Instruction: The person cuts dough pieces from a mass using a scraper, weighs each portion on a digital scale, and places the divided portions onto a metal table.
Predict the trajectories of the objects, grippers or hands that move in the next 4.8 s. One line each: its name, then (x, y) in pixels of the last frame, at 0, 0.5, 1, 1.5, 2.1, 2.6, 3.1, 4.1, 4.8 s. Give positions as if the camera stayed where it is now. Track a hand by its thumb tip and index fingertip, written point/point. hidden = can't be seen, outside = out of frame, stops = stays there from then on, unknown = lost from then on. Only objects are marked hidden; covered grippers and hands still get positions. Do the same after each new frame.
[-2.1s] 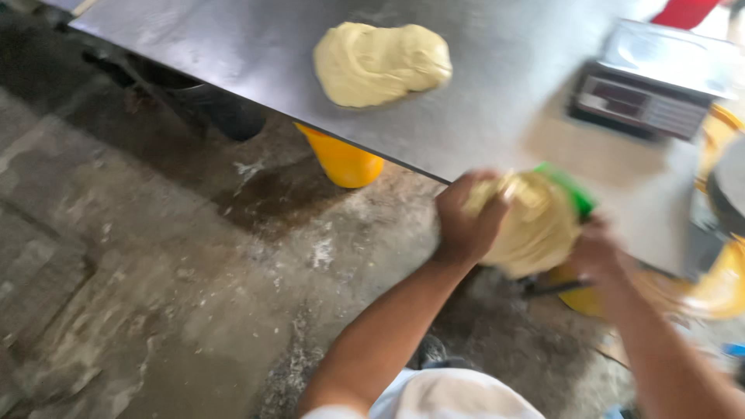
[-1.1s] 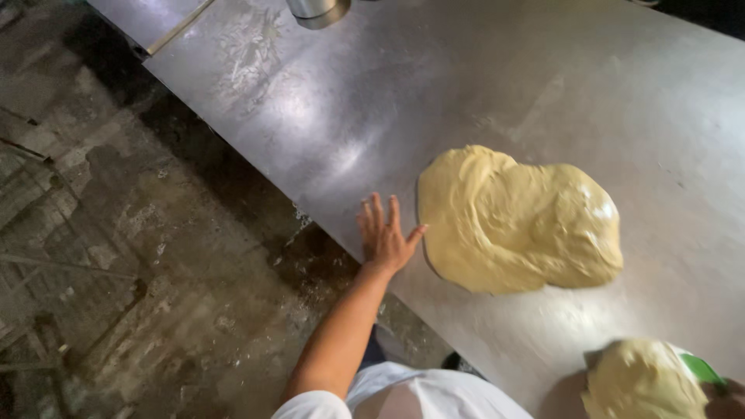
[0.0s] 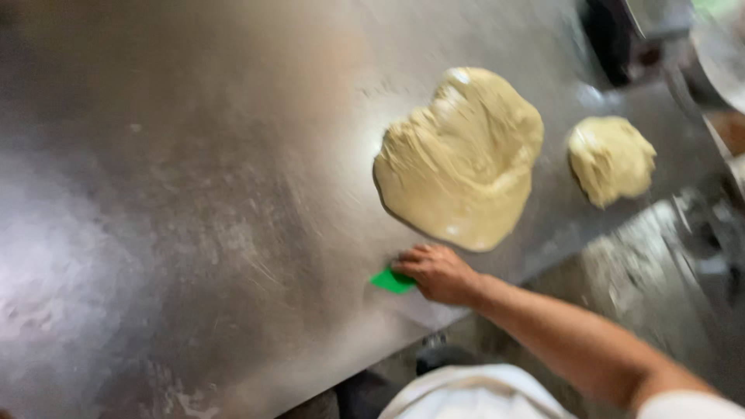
green plastic dough scraper: (393, 280) (476, 255) (594, 294) (630, 302) (616, 198) (597, 146) (514, 121) (582, 93) (546, 81)
medium lump of yellow dough: (611, 159) (611, 159) (611, 159) (611, 159) (611, 159) (611, 159) (590, 97) (585, 85) (566, 97)
right hand: (413, 280)/(392, 269) (479, 266)/(472, 261) (592, 297)/(583, 297) (630, 303)/(623, 304) (618, 203)/(609, 204) (604, 144)/(585, 143) (525, 115)/(504, 120) (584, 97)/(578, 93) (544, 88)/(544, 80)

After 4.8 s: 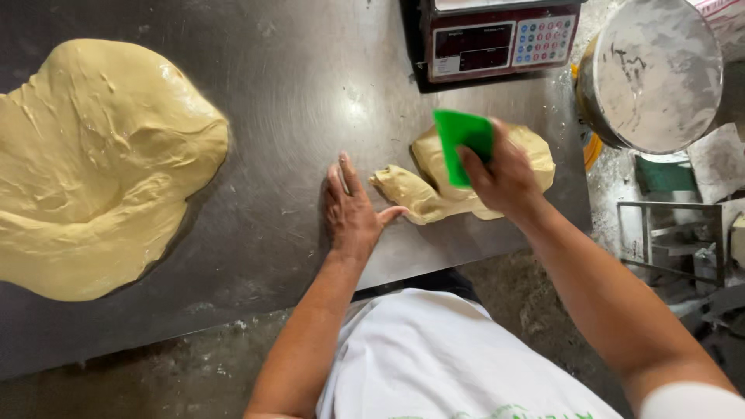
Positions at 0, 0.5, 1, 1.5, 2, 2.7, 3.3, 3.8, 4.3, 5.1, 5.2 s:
green plastic dough scraper: (463, 145) (433, 203) (563, 210) (504, 213) (524, 134) outside (574, 171) (572, 190) (571, 181) (479, 158) (459, 151)
small dough portion: (407, 193) (385, 186) outside outside outside outside outside outside outside outside outside
left hand: (411, 218)/(361, 158) (398, 195)/(390, 159) outside (423, 155)/(411, 140) (427, 79)/(415, 54) outside (465, 154)/(449, 138) (450, 123)/(401, 102) outside (446, 174)/(437, 122) (440, 176)/(436, 137)
right hand: (456, 156)/(463, 143) (441, 200)/(444, 183) (561, 211)/(559, 198) (505, 224)/(505, 202) (526, 132)/(540, 117) outside (580, 165)/(584, 151) (575, 188)/(576, 176) (576, 180)/(572, 169) (485, 156)/(497, 138) (466, 148)/(479, 126)

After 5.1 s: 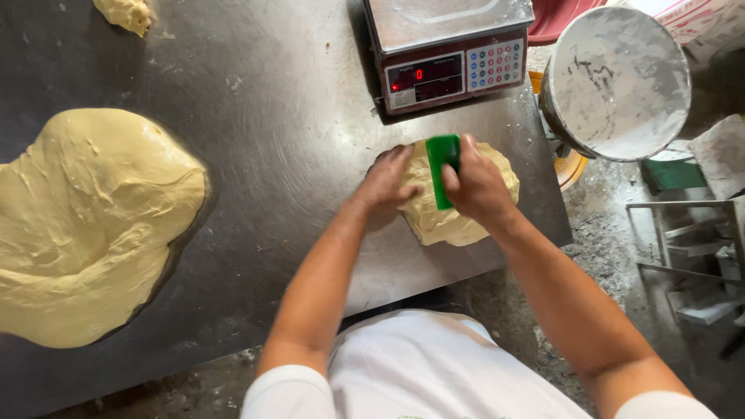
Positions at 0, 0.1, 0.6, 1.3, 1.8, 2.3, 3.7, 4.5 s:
green plastic dough scraper: (443, 170) (427, 165) (436, 183) (502, 175) (504, 206) (440, 207) (535, 203) (496, 184)
small dough portion: hidden hidden (390, 202) outside outside stops
left hand: (418, 187)/(406, 141) (414, 190)/(407, 154) (392, 232)/(368, 180) outside (422, 197)/(407, 183) (408, 200)/(399, 180) (396, 145)/(390, 138) (484, 36)/outside
right hand: (448, 168)/(458, 150) (433, 162)/(443, 140) (434, 181)/(446, 162) (502, 173)/(506, 157) (508, 209)/(511, 191) (446, 213)/(453, 199) (532, 202)/(534, 194) (499, 188)/(498, 174)

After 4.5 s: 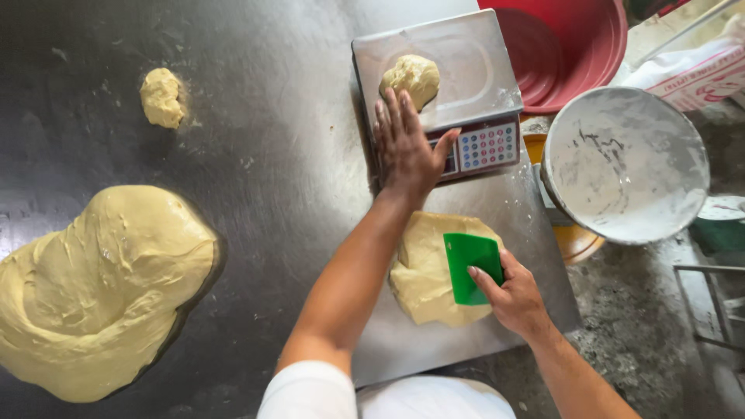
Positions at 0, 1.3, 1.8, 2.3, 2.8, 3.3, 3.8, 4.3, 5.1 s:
green plastic dough scraper: (473, 267) (415, 255) (447, 261) (420, 285) (537, 279) (461, 294) (454, 203) (375, 75) (573, 271)
small dough portion: hidden hidden (418, 297) (383, 251) (414, 86) (414, 86) (414, 86) (427, 72) (433, 78)
left hand: (448, 135)/(405, 97) (424, 287)/(401, 260) (408, 299)/(382, 253) (389, 255)/(380, 227) (410, 128)/(368, 106) (405, 244)/(398, 234) (383, 159)/(371, 144) (374, 99)/(375, 99) (437, 258)/(422, 243)
right hand: (474, 272)/(475, 256) (427, 267)/(431, 252) (444, 271)/(451, 259) (423, 283)/(430, 263) (531, 282)/(538, 272) (461, 295)/(469, 276) (454, 203)/(464, 183) (384, 81)/(392, 53) (575, 268)/(578, 255)

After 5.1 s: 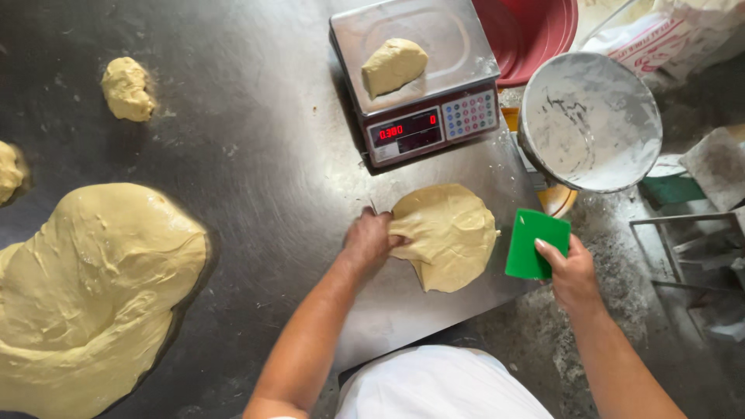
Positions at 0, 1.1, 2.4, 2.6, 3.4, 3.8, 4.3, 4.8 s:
green plastic dough scraper: (537, 244) (496, 234) (397, 206) (425, 222) (515, 256) (475, 279) (464, 261) (409, 69)
small dough portion: hidden hidden (381, 219) (387, 193) (376, 99) (377, 85) (378, 67) (379, 48)
left hand: (410, 243)/(395, 230) (253, 103)/(212, 104) (385, 240)/(377, 207) (389, 201)/(373, 162) (432, 277)/(401, 251) (431, 268)/(415, 261) (391, 243)/(385, 234) (383, 86)/(364, 68)
right hand: (538, 241)/(540, 229) (501, 235)/(499, 223) (401, 217)/(412, 202) (425, 218)/(428, 200) (510, 265)/(517, 252) (478, 291)/(480, 275) (468, 270)/(475, 254) (417, 81)/(426, 63)

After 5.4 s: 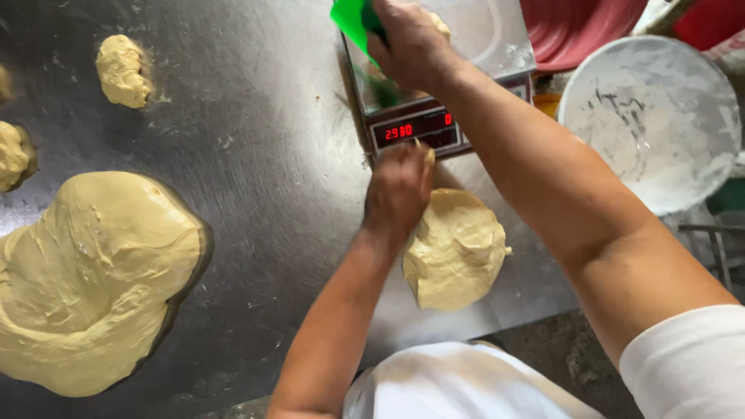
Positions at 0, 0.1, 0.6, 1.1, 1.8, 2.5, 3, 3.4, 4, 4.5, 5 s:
green plastic dough scraper: (355, 21) (405, 47) (582, 324) (543, 283) (541, 255) (521, 300) (426, 255) (473, 304) (517, 282) (558, 302) (480, 307)
small dough portion: (435, 26) (435, 26) (435, 26) (427, 30) (396, 208) hidden hidden hidden hidden hidden hidden
small dough portion: hidden hidden hidden hidden hidden hidden hidden (428, 302) (431, 79) (420, 76) hidden
left hand: (420, 162)/(416, 153) (430, 218)/(424, 204) (443, 230)/(424, 225) (459, 51)/(422, 7) (408, 193)/(397, 180) (429, 290)/(396, 245) (441, 301)/(428, 271) (436, 335)/(408, 271) (436, 101)/(412, 42) (428, 283)/(420, 267) (443, 290)/(439, 283)
right hand: (370, 42)/(376, 16) (417, 61)/(426, 44) (585, 324)/(591, 314) (553, 288)/(554, 277) (545, 261)/(544, 244) (521, 306)/(529, 289) (437, 269)/(439, 250) (481, 307)/(490, 292) (516, 279)/(519, 261) (556, 299)/(564, 280) (487, 308)/(488, 292)

